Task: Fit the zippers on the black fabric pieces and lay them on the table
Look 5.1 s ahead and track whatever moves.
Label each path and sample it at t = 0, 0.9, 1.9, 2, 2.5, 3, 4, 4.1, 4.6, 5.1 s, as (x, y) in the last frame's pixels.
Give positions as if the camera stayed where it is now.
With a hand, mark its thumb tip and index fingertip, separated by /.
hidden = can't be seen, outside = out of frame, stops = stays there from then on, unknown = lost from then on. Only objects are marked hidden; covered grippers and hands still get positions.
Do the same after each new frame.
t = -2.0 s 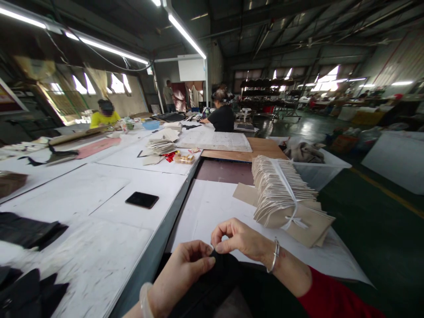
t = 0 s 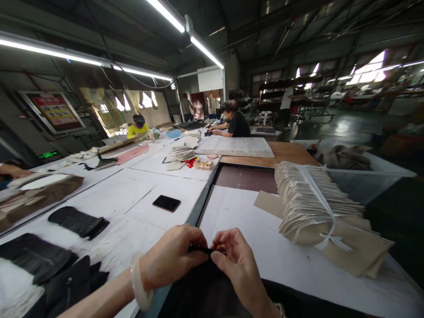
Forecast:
black zippered fabric piece: (204, 276) (195, 275) (202, 288) (199, 288) (194, 278) (195, 281) (194, 286) (195, 286) (190, 284) (190, 291)
left hand: (203, 254)/(206, 254) (185, 263)/(186, 243) (190, 283)/(192, 257) (191, 284)/(192, 257) (195, 276)/(193, 255) (195, 271)/(189, 255) (193, 277)/(191, 253) (193, 277)/(190, 252) (189, 283)/(191, 253) (182, 276)/(184, 250)
right hand: (216, 251)/(220, 241) (212, 281)/(216, 297) (216, 283)/(211, 274) (211, 277)/(207, 274) (207, 279)/(199, 288) (208, 273)/(195, 268) (202, 273)/(196, 274) (202, 273)/(194, 270) (202, 273)/(195, 284) (194, 271)/(192, 271)

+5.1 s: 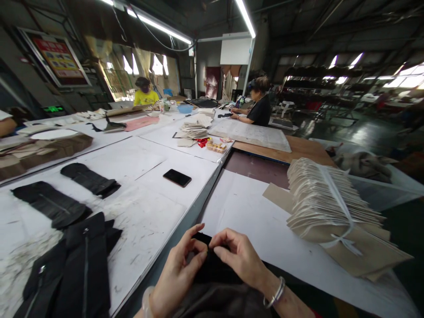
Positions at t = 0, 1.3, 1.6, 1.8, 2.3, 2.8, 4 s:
black zippered fabric piece: (212, 265) (196, 265) (196, 278) (209, 268) (222, 266) (217, 260) (212, 265)
right hand: (216, 248)/(214, 247) (204, 258)/(208, 265) (203, 267)/(207, 271) (224, 258)/(218, 234) (233, 244)/(239, 245) (222, 242)/(227, 245) (227, 238)/(213, 239)

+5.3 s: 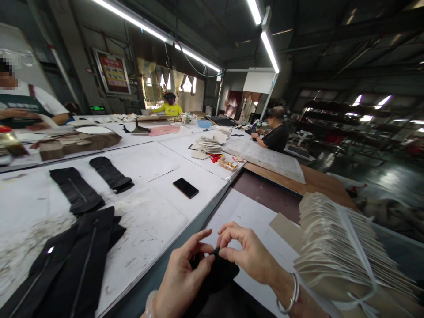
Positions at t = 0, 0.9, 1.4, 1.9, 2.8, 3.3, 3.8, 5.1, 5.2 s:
black zippered fabric piece: (217, 274) (201, 273) (196, 273) (192, 277) (188, 276) (209, 244) (200, 281) (187, 298) (185, 299)
left hand: (213, 254)/(213, 232) (201, 247)/(201, 220) (194, 249)/(202, 221) (197, 244)/(205, 225) (187, 244)/(207, 224) (194, 203)/(202, 182) (187, 274)/(203, 244) (168, 289)/(172, 272) (170, 289)/(172, 278)
right hand: (222, 252)/(222, 254) (213, 243)/(214, 253) (207, 241)/(208, 251) (204, 241)/(206, 247) (209, 246)/(207, 244) (206, 251)/(210, 264) (209, 293)/(215, 311) (195, 297)/(197, 317) (194, 297)/(196, 317)

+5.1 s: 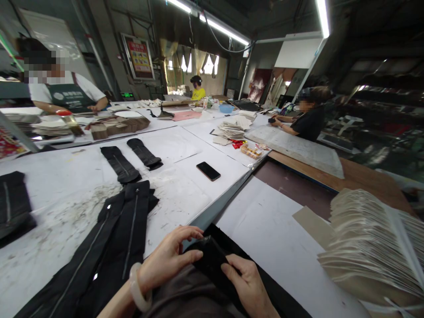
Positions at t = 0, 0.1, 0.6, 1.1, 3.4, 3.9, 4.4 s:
black zippered fabric piece: (215, 261) (213, 261) (216, 261) (214, 248) (196, 245) (207, 245) (137, 222)
left hand: (200, 250)/(202, 238) (202, 250)/(202, 242) (209, 252)/(208, 230) (211, 249)/(208, 226) unknown
right hand: (222, 262)/(223, 278) (221, 261)/(222, 278) (221, 252)/(220, 250) (222, 259)/(214, 257) (206, 250)/(210, 255) (246, 256)/(251, 265) (171, 255)/(174, 252)

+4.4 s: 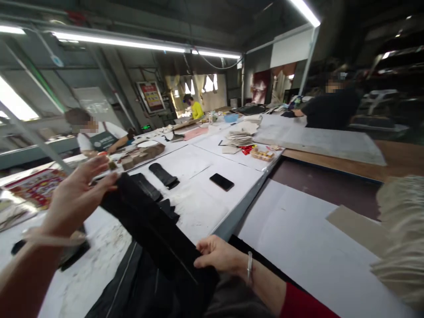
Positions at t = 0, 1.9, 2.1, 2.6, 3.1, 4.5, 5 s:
black zippered fabric piece: (147, 187) hidden hidden hidden (224, 201) (309, 282) (318, 285)

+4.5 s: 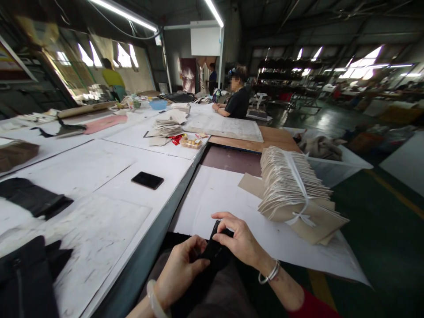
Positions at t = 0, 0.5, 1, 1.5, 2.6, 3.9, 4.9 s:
black zippered fabric piece: (213, 251) (218, 250) (219, 244) (220, 247) (225, 256) (196, 239) (179, 237)
left hand: (208, 261)/(204, 257) (214, 253)/(208, 258) (213, 243)/(208, 249) (218, 248)/(215, 250) (222, 249)/(229, 250) (197, 222)/(193, 221) (180, 220)/(184, 220)
right hand: (215, 235)/(219, 238) (214, 240)/(217, 243) (220, 233)/(219, 231) (224, 233)/(219, 238) (231, 239)/(230, 241) (207, 224)/(207, 232) (194, 218)/(201, 216)

